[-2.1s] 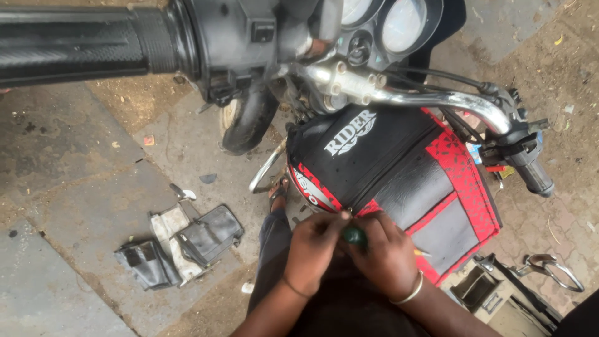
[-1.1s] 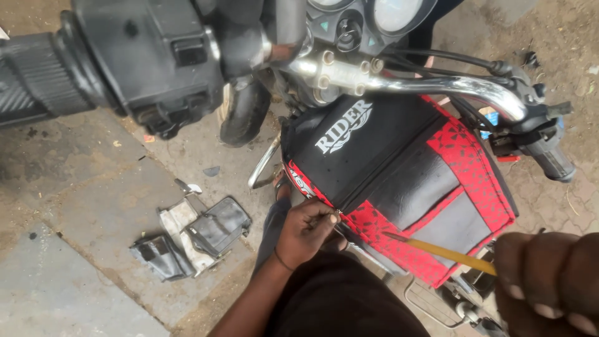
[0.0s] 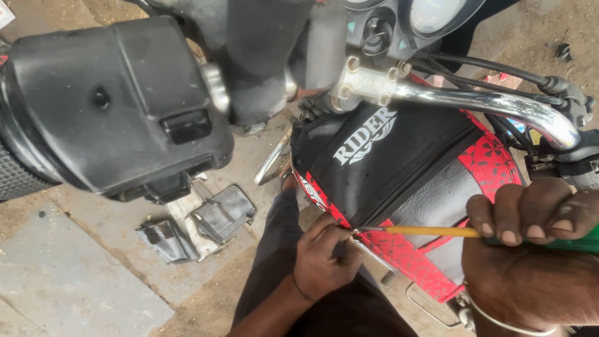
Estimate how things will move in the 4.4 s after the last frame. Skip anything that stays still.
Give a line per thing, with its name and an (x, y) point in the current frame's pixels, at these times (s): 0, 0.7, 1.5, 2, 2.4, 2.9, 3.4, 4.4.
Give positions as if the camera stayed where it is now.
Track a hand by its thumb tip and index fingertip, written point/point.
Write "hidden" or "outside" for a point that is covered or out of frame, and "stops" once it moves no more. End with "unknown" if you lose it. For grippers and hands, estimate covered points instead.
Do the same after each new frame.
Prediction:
screwdriver with green handle and yellow shaft: (487, 233) (471, 231) (394, 180) (385, 186) (517, 236) (369, 271) (375, 288) (398, 283)
left hand: (350, 239)/(347, 235) (347, 243)/(345, 237) (348, 241)/(344, 240) (346, 243)/(342, 241) (348, 238)/(345, 234) (350, 228)/(349, 240) (361, 225)/(357, 240) (356, 236)/(357, 240)
right hand: outside/(538, 259) (593, 266)/(506, 251) (471, 105)/(405, 185) (458, 113)/(395, 192) (563, 230)/(522, 234) (362, 273)/(361, 226) (344, 283)/(342, 248) (380, 275)/(385, 259)

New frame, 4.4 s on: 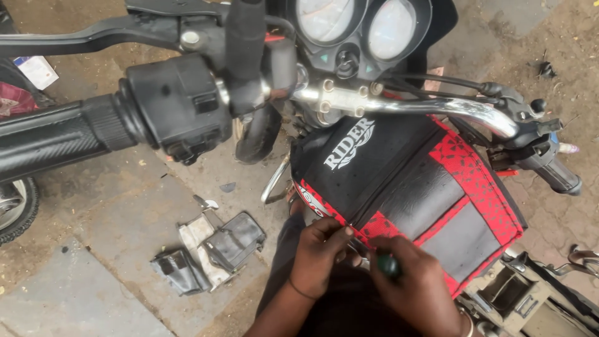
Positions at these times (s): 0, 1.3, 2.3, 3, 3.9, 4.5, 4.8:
screwdriver with green handle and yellow shaft: (387, 265) (357, 239) (352, 227) (355, 229) (366, 236) (368, 227) (371, 217)
left hand: (348, 230)/(350, 234) (338, 213)/(338, 223) (345, 207)/(339, 217) (349, 210)/(340, 224) (345, 209)/(346, 213) (344, 210)/(337, 216) (347, 215)/(344, 219)
right hand: (371, 260)/(373, 245) (349, 243)/(355, 225) (347, 233)/(362, 214) (352, 228)/(365, 215) (355, 232)/(365, 216) (363, 224)/(371, 214) (364, 218)/(373, 213)

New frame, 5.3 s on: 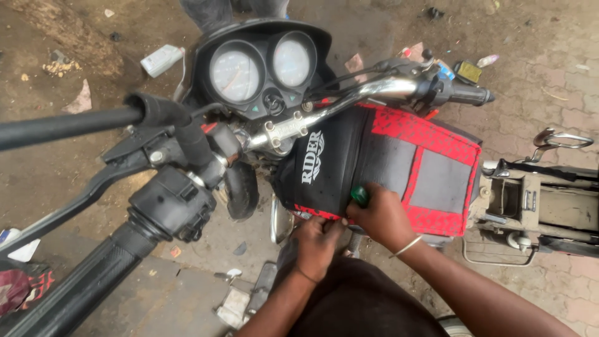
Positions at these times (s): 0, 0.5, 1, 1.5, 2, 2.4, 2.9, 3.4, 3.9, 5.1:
screwdriver with green handle and yellow shaft: (358, 198) (391, 233) (449, 237) (396, 278) (381, 298) (377, 295) (377, 282) (374, 280) (384, 280) (442, 262)
left hand: (344, 220)/(344, 224) (331, 220)/(321, 216) (350, 216)/(343, 216) (345, 217)/(336, 210) (344, 215)/(341, 214) (349, 216)/(341, 214) (351, 212)/(339, 210) (347, 216)/(340, 212) (349, 215)/(333, 210) (331, 206)/(332, 210)
right hand: (350, 210)/(357, 201) (373, 222)/(373, 224) (532, 259)/(464, 257) (413, 307)/(409, 287) (380, 311)/(384, 283) (378, 312)/(383, 284) (379, 313)/(383, 272) (381, 321)/(376, 276) (387, 298)/(390, 264) (435, 280)/(444, 255)

